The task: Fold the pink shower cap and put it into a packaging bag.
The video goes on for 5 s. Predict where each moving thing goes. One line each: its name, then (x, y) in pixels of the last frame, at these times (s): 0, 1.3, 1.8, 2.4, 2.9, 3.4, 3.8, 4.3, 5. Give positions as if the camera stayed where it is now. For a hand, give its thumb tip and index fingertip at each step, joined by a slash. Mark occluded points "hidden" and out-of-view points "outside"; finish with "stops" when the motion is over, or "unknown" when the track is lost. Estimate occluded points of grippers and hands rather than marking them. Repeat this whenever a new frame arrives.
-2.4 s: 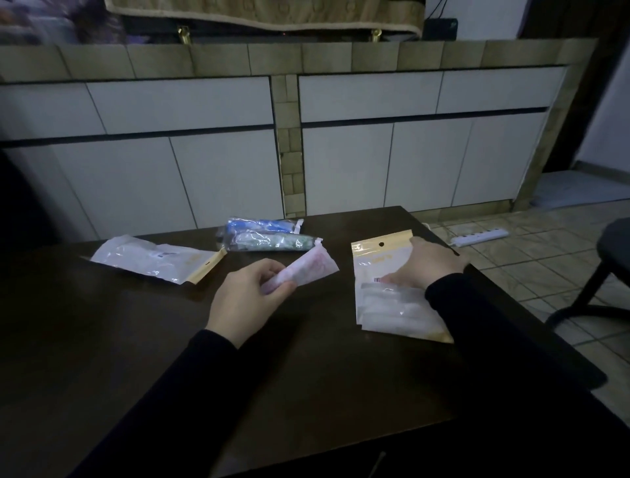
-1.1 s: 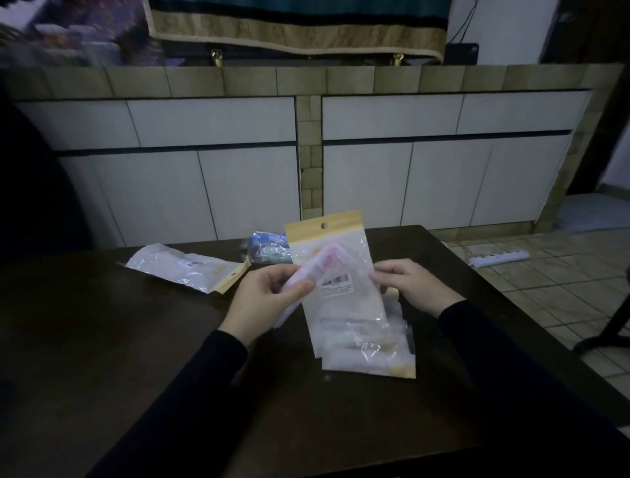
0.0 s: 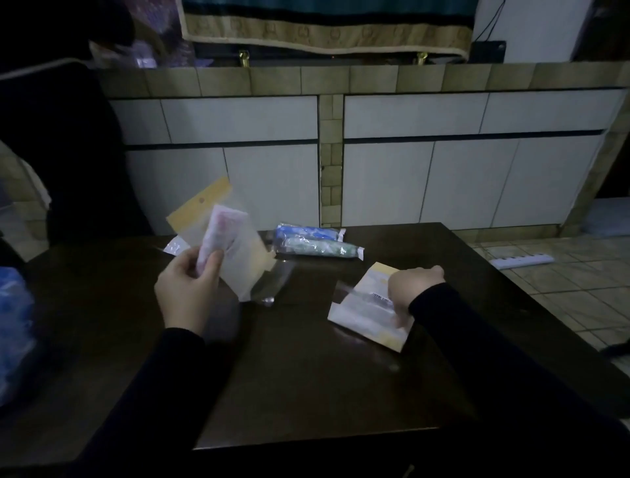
pink shower cap: (219, 237) (227, 321) (202, 350) (193, 344) (219, 317) (208, 323) (222, 314) hidden hidden
clear packaging bag with yellow header: (236, 251) (269, 302) (264, 311) (285, 299) (280, 283) (287, 296) (284, 297) (279, 296) (263, 292)
clear packaging bag with yellow header: (374, 306) (388, 299) stops
left hand: (219, 252)/(214, 247) (217, 327)/(216, 315) (192, 354)/(190, 349) (182, 348)/(183, 343) (210, 311)/(201, 319) (196, 331)/(188, 326) (225, 317)/(219, 312) (243, 316)/(236, 323) (213, 331)/(224, 293)
right hand: (391, 321)/(402, 300) (270, 338)/(253, 314) (249, 340)/(243, 325) (249, 326)/(242, 318) (245, 309)/(237, 301) (248, 309)/(244, 292) (247, 308)/(243, 286) (246, 320)/(239, 300) (241, 355)/(247, 323)

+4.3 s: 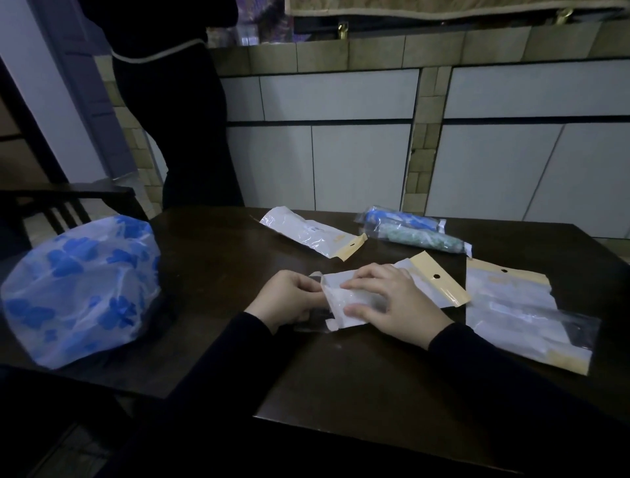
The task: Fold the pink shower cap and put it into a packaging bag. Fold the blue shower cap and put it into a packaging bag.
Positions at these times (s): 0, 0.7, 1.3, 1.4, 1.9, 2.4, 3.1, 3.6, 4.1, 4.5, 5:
clear packaging bag with yellow header: (389, 286) (372, 279) (367, 276) (371, 273) (379, 259) (381, 254) (370, 251) stops
blue floral shower cap: (82, 290) (82, 290) (82, 290) (82, 290) (82, 290) (82, 290) (65, 289) (205, 260) (358, 276) (368, 275) (361, 274)
left hand: (341, 300)/(335, 306) (307, 309)/(324, 272) (307, 291)/(317, 283) (301, 286)/(313, 268) (294, 279)/(285, 262) (285, 280)/(281, 266) (122, 296)/(86, 250) (170, 216)/(161, 208) (318, 215)/(294, 242) (311, 239)/(316, 235) (324, 190)/(304, 213)
right hand: (344, 304)/(337, 282) (340, 340)/(346, 307) (365, 324)/(350, 299) (367, 318)/(345, 298) (354, 278)/(350, 256) (319, 260)/(320, 237) (135, 275)/(126, 247) (224, 214)/(251, 225) (387, 225)/(381, 239) (382, 227)/(386, 231) (383, 209)/(386, 220)

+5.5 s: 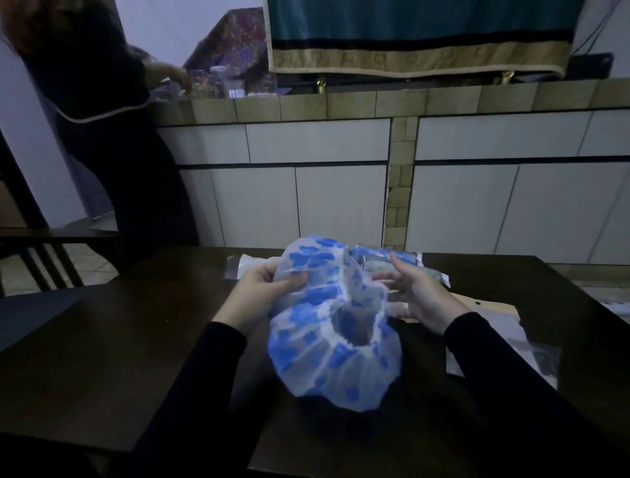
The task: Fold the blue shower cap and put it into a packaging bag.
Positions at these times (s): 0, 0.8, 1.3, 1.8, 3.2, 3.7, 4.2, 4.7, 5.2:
blue floral shower cap: (333, 323) (335, 331) (346, 339) (351, 338) (321, 372) (313, 379) (309, 383) (312, 378) (323, 381)
left hand: (307, 278)/(311, 275) (302, 288)/(301, 315) (283, 258)/(276, 273) (327, 397)/(327, 380) (319, 361)/(281, 315) (265, 328)/(258, 305) (275, 346)/(260, 315) (274, 348)/(250, 321) (284, 473)/(286, 410)
right hand: (386, 256)/(368, 279) (378, 261)/(372, 270) (414, 281)/(414, 304) (427, 300)/(420, 312) (330, 350)/(351, 314) (297, 321)/(293, 297) (302, 327)/(317, 328) (327, 339)/(349, 322) (392, 382)/(377, 386)

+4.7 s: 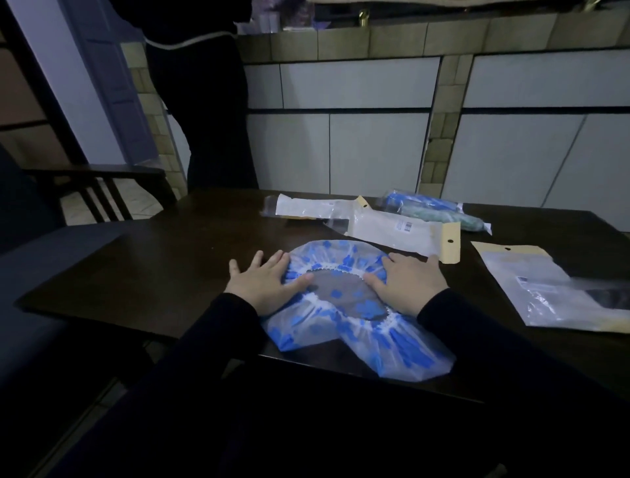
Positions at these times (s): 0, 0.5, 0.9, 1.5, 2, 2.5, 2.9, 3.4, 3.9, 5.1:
blue floral shower cap: (346, 306) (362, 301) (355, 276) (343, 273) (332, 280) (326, 290) (365, 311) (381, 315) (379, 301) (376, 290)
left hand: (313, 274)/(289, 252) (328, 366)/(327, 322) (294, 287)/(298, 300) (278, 256)/(269, 234) (338, 285)/(320, 254) (318, 277)/(287, 287) (324, 327)/(354, 334) (366, 399)/(375, 359) (371, 337)/(366, 338) (362, 326)/(355, 324)
right hand: (364, 271)/(385, 261) (428, 309)/(413, 312) (431, 311)/(418, 297) (388, 258)/(400, 257) (342, 278)/(336, 256) (349, 281)/(341, 258) (390, 282)/(385, 277) (408, 386)/(397, 370) (404, 337)/(419, 362) (398, 323)/(404, 329)

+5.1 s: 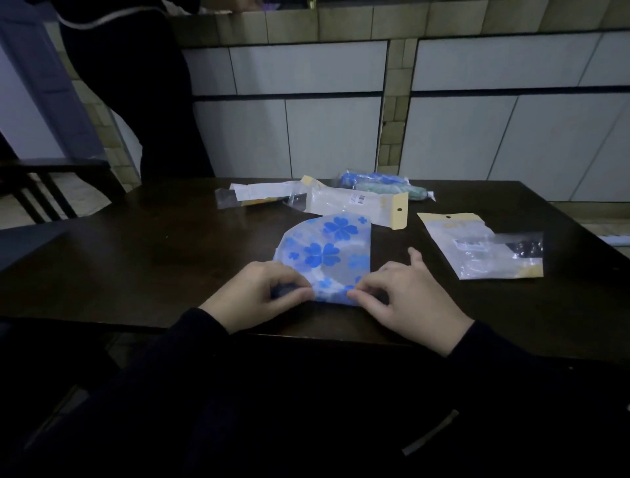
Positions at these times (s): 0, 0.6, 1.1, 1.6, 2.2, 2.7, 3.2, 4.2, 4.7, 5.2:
blue floral shower cap: (326, 259) (324, 256) (324, 256) (322, 263) (322, 258) (320, 257) (329, 267) (327, 275) stops
left hand: (314, 292)/(310, 293) (317, 281)/(315, 279) (306, 302)/(315, 280) (304, 292)/(305, 295) (307, 278)/(307, 281) (304, 293)/(306, 282) (308, 279)/(304, 277) (309, 300)/(305, 297) (305, 288)/(303, 278) (312, 300)/(313, 284)
right hand: (347, 286)/(354, 293) (348, 268)/(358, 280) (354, 294)/(346, 287) (354, 279)/(353, 287) (346, 277)/(343, 285) (342, 284)/(345, 288) (348, 272)/(354, 274) (351, 295)/(350, 301) (345, 277)/(353, 273) (346, 285)/(341, 283)

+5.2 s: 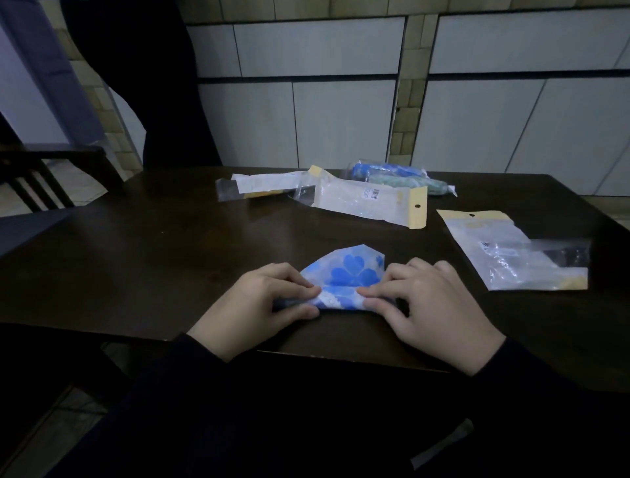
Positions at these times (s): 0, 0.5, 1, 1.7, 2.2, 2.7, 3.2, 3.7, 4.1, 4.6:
clear packaging bag with yellow header: (505, 251) (505, 251) (505, 251) (505, 251) (505, 251) (505, 251) (505, 251) (505, 251) (487, 245) (449, 317)
blue floral shower cap: (343, 283) (343, 291) (341, 286) (346, 300) (347, 286) (352, 281) (358, 290) (390, 254) (393, 230) (350, 226)
left hand: (320, 312)/(322, 292) (319, 309)/(321, 299) (318, 281)/(326, 276) (331, 312)/(329, 294) (328, 277)/(325, 275) (345, 286)/(338, 267) (359, 292)/(349, 271) (378, 262)/(377, 253) (385, 235)/(376, 229) (344, 234)/(336, 222)
right hand: (360, 296)/(353, 291) (362, 297)/(356, 301) (361, 270)/(361, 271) (370, 308)/(358, 289) (364, 273)/(368, 280) (366, 287)/(362, 269) (370, 293)/(361, 273) (413, 257)/(409, 242) (509, 258)/(501, 252) (430, 258)/(417, 252)

